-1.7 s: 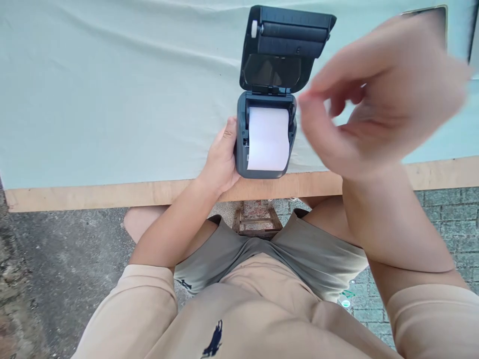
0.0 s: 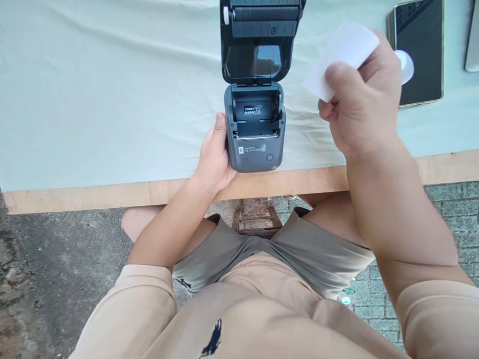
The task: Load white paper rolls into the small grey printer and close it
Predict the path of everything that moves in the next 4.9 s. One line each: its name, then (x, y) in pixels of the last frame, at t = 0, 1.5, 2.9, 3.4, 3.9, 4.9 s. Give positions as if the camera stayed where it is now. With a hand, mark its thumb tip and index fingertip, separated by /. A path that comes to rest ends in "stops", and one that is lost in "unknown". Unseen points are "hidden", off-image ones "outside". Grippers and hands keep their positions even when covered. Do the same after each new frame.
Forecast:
white paper roll with wide black core: (346, 60) (323, 80) stops
white paper roll with narrow core: (404, 67) (404, 67) (284, 94) (264, 99) (256, 111) (255, 122)
right hand: (326, 77)/(344, 54) (407, 44)/(417, 7) (276, 108)/(270, 85) (290, 105)/(261, 83) (286, 107)/(261, 110) (273, 115)/(266, 132)

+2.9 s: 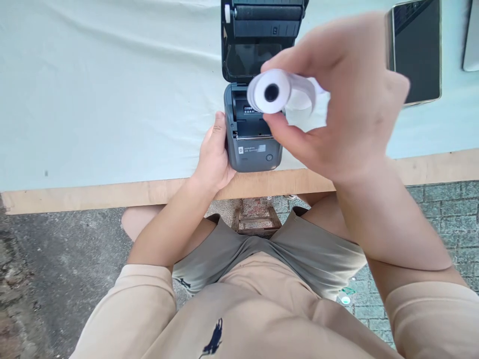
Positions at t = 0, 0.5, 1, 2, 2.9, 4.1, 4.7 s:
white paper roll with narrow core: (283, 94) (263, 98) (255, 111) (255, 121) (258, 123) (261, 133) hidden
left hand: (218, 105)/(248, 112) (219, 108)/(248, 114) (220, 107)/(248, 117) (221, 109)/(246, 115) (222, 108)/(248, 114) (258, 143)/(250, 120) (250, 124)/(250, 114)
right hand: (275, 108)/(269, 84) (290, 104)/(261, 82) (285, 106)/(260, 109) (273, 114)/(265, 131) (252, 168)/(255, 161) (279, 116)/(274, 109) (281, 138)/(269, 141)

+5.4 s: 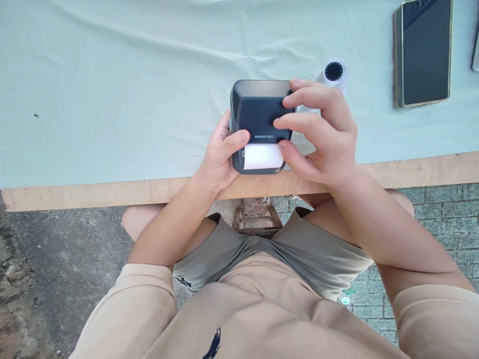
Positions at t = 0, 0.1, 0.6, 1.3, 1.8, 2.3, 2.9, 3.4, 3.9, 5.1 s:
left hand: (253, 127)/(252, 110) (253, 125)/(253, 111) (246, 128)/(254, 110) (248, 129)/(253, 109) (224, 107)/(254, 111) (220, 104)/(251, 111) (219, 107)/(252, 111) (226, 109)/(252, 115) stops
right hand: (284, 138)/(274, 131) (285, 137)/(275, 133) (281, 135)/(291, 81) (281, 134)/(282, 78) (283, 132)/(283, 80) (271, 147)/(283, 75) (281, 124)/(281, 72) (312, 11)/(296, 8) unknown

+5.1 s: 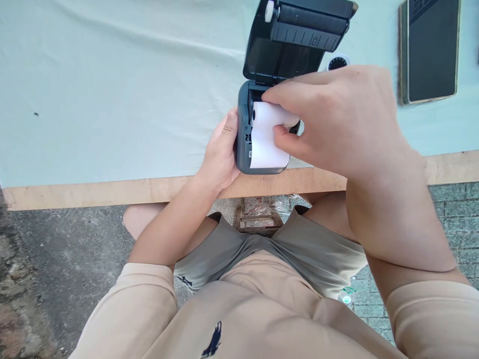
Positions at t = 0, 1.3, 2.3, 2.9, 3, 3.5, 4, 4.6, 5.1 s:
white paper roll with wide black core: (337, 65) (337, 65) (337, 65) (334, 75) (333, 78) (335, 72) (306, 87) (266, 109) (266, 114)
white paper roll with narrow core: (272, 117) outside (389, 64) stops
right hand: (287, 127)/(286, 124) (412, 68)/(437, 29) (405, 70)/(417, 7) (329, 82)/(332, 45) (328, 83)/(336, 42) (328, 85)/(320, 55) unknown

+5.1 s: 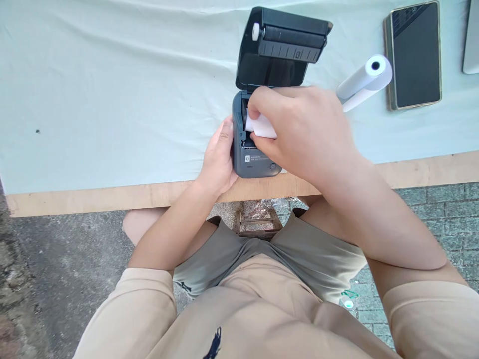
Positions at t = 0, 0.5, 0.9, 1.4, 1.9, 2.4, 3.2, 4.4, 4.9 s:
left hand: (227, 115)/(248, 122) (225, 112)/(247, 118) (222, 113)/(246, 118) (221, 115)/(246, 115) (222, 115)/(249, 114) (252, 138)/(248, 120) (254, 146)/(248, 122) (245, 125)/(251, 115) (229, 114)/(254, 117)
right hand: (272, 123)/(260, 119) (273, 113)/(261, 117) (273, 117)/(260, 118) (264, 157)/(256, 157) (262, 166)/(256, 167) (268, 160)/(265, 165) (289, 115)/(279, 94) (276, 141)/(276, 93) (261, 160)/(275, 89)

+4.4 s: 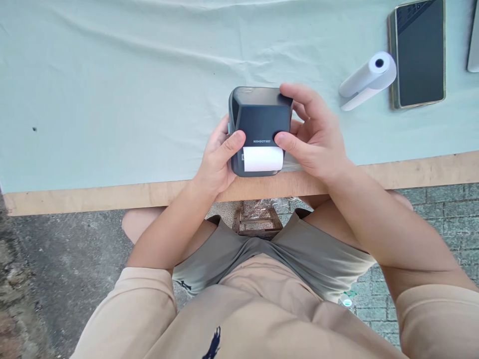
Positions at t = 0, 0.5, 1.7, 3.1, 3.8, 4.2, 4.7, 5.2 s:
white paper roll with wide black core: hidden hidden hidden hidden (263, 125) (264, 127) (270, 125) (357, 71)
left hand: (244, 123)/(251, 113) (229, 112)/(255, 115) (221, 112)/(250, 112) (224, 114)/(248, 117) (225, 113)/(249, 118) (226, 113)/(250, 116) (226, 112)/(249, 118) (222, 111)/(249, 114)
right hand: (277, 140)/(276, 91) (261, 159)/(276, 87) (250, 179)/(272, 84) (267, 158)/(265, 94) (306, 48)/(309, 58) (268, 132)/(270, 127) (272, 138)/(264, 127) (359, 87)/(319, 82)

